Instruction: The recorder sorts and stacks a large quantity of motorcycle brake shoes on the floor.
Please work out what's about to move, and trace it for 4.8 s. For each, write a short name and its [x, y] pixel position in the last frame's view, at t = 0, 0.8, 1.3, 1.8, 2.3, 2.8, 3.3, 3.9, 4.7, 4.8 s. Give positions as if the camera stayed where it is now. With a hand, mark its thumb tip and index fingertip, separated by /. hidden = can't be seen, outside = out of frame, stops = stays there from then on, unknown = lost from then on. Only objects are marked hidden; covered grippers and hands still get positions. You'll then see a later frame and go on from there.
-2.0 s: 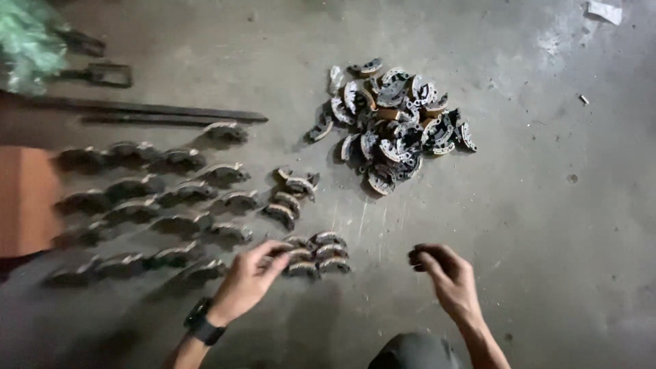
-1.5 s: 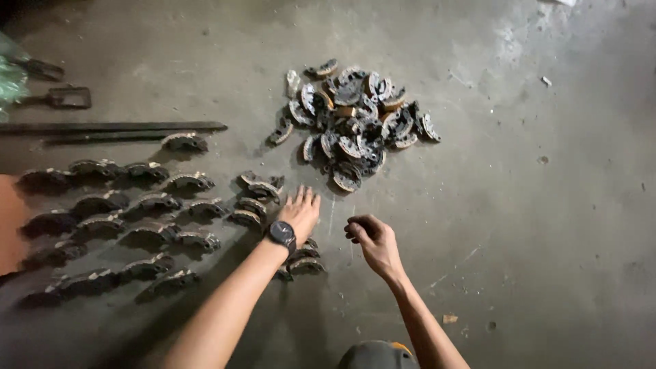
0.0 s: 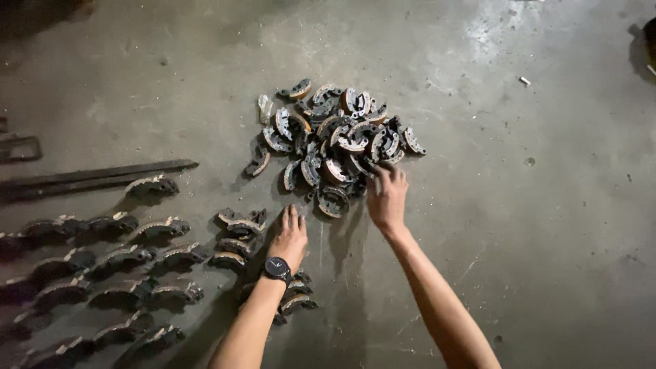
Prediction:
right hand: [370, 178]/[375, 164] [359, 175]/[365, 147] [408, 163]/[422, 154] [389, 148]/[395, 128] [419, 142]/[419, 132] [375, 160]/[379, 145] [344, 186]/[346, 168] [350, 201]/[350, 194] [342, 219]/[347, 207] [338, 222]/[343, 207]

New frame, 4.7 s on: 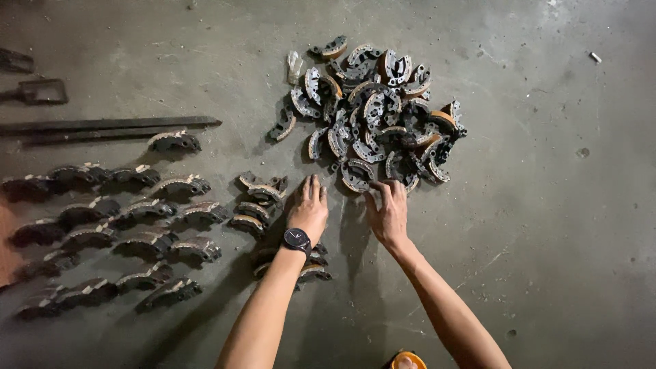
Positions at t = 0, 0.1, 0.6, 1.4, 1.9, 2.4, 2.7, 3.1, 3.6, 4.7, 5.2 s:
right hand: [367, 194]/[374, 183] [362, 198]/[370, 183] [366, 178]/[379, 166] [380, 159]/[395, 146] [335, 157]/[345, 147] [334, 146]/[339, 134] [356, 143]/[359, 133] [359, 109]/[368, 76] [362, 172]/[358, 159] [337, 115]/[324, 87] [382, 112]/[380, 100]

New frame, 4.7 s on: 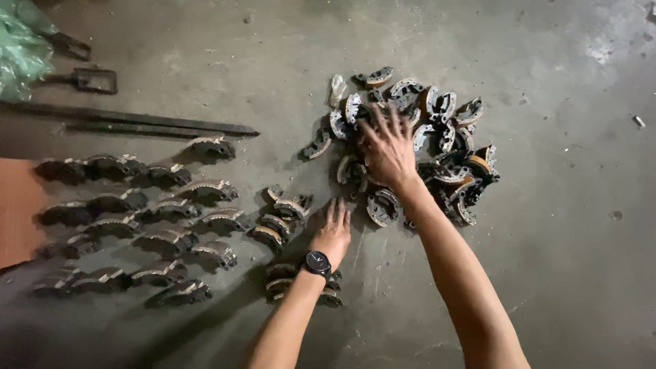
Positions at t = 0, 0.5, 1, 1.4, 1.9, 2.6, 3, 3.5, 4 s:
brake shoe with orange lining: [480, 164] [480, 164] [480, 164] [480, 164] [480, 164] [480, 164] [480, 164] [494, 153] [485, 165]
brake shoe with orange lining: hidden hidden [379, 114] [377, 103] [382, 99] stops
left hand: [336, 231]/[343, 209] [339, 235]/[345, 213] [339, 235]/[346, 210] [340, 242]/[346, 209] [341, 242]/[350, 210] [339, 232]/[349, 211] [340, 230]/[349, 209] [344, 246]/[350, 211] [343, 243]/[351, 211]
right hand: [375, 141]/[367, 113] [420, 144]/[419, 133] [413, 138]/[432, 121] [367, 143]/[380, 123] [397, 139]/[423, 130] [415, 169]/[437, 150] [442, 191]/[456, 171] [484, 144]/[498, 139] [515, 163]/[519, 157]

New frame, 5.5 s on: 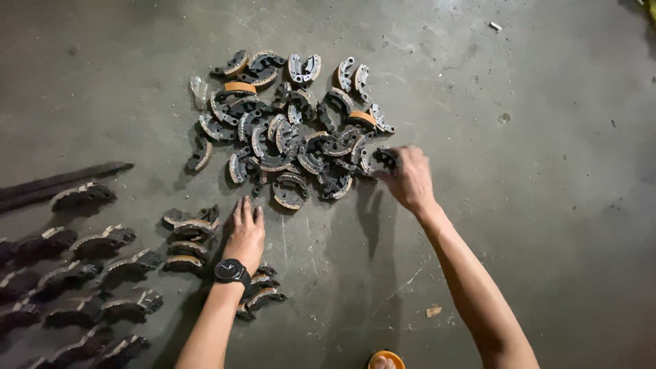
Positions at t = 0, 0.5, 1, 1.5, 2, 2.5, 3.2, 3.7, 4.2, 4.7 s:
right hand: [380, 171]/[394, 151] [391, 160]/[400, 150] [375, 174]/[376, 172] [346, 196]/[344, 180] [355, 158]/[369, 144] [343, 160]/[343, 137] [334, 166]/[342, 146] [352, 158]/[351, 141] [325, 173]/[323, 152] [331, 176]/[323, 155]

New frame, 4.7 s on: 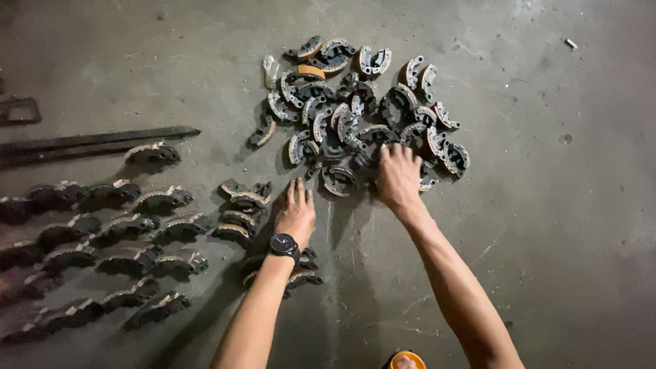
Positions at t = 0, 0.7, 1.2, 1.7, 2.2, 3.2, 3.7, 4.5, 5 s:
brake shoe with tan lining: [232, 233] [232, 233] [232, 233] [232, 233] [232, 233] [232, 233] [232, 233] [235, 215] [234, 313]
worn brake shoe with brown lining: hidden hidden hidden hidden [359, 127] [332, 194] [256, 296] [210, 307] [223, 322]
left hand: [301, 216]/[307, 188] [302, 213]/[306, 189] [301, 213]/[305, 189] [303, 214]/[304, 193] [303, 213]/[303, 192] [303, 224]/[306, 204] [244, 280]/[269, 282] [217, 302]/[219, 304] [201, 297]/[235, 292]
right hand: [386, 171]/[382, 149] [352, 173]/[364, 158] [355, 157]/[363, 145] [366, 142]/[373, 125] [373, 135]/[366, 116] [348, 193]/[335, 191] [301, 259]/[297, 260] [244, 228]/[230, 207] [238, 322]/[216, 318]

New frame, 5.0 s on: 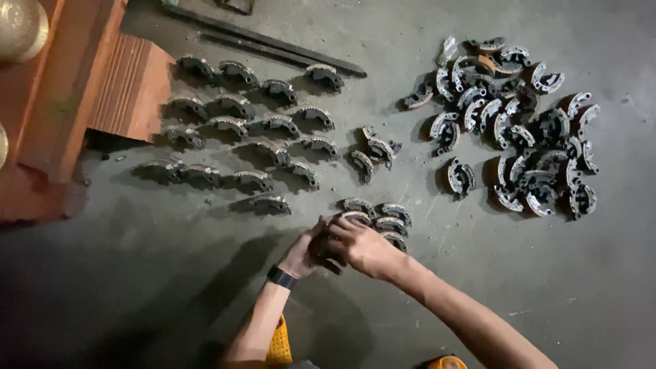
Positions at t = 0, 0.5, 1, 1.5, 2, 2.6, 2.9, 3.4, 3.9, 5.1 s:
brake shoe with tan lining: [333, 246] [313, 229] [329, 214] [331, 234] [331, 242] [315, 254] [320, 257] [318, 263] [325, 264] [343, 217]
brake shoe with tan lining: [362, 165] [363, 170] [343, 223] [346, 232] [344, 241] [322, 261] [328, 264] [369, 255] [373, 259] [362, 211]
worn brake shoe with brown lining: [322, 249] [301, 233] [319, 214] [316, 241] [317, 247] [308, 253] [313, 256] [311, 269] [322, 278] [337, 228]
left hand: [314, 219]/[340, 230] [321, 240]/[320, 233] [321, 214]/[332, 212] [348, 250]/[341, 231] [333, 254]/[334, 239] [313, 231]/[334, 250] [324, 236]/[342, 275] [330, 236]/[343, 269] [331, 226]/[334, 289] [312, 206]/[356, 199]
right hand: [340, 253]/[326, 240] [360, 182]/[359, 160] [353, 244]/[343, 231] [348, 250]/[350, 234] [345, 257]/[349, 239] [376, 257]/[373, 239] [381, 268]/[370, 245] [367, 268]/[372, 245] [353, 278]/[352, 240] [363, 223]/[370, 199]

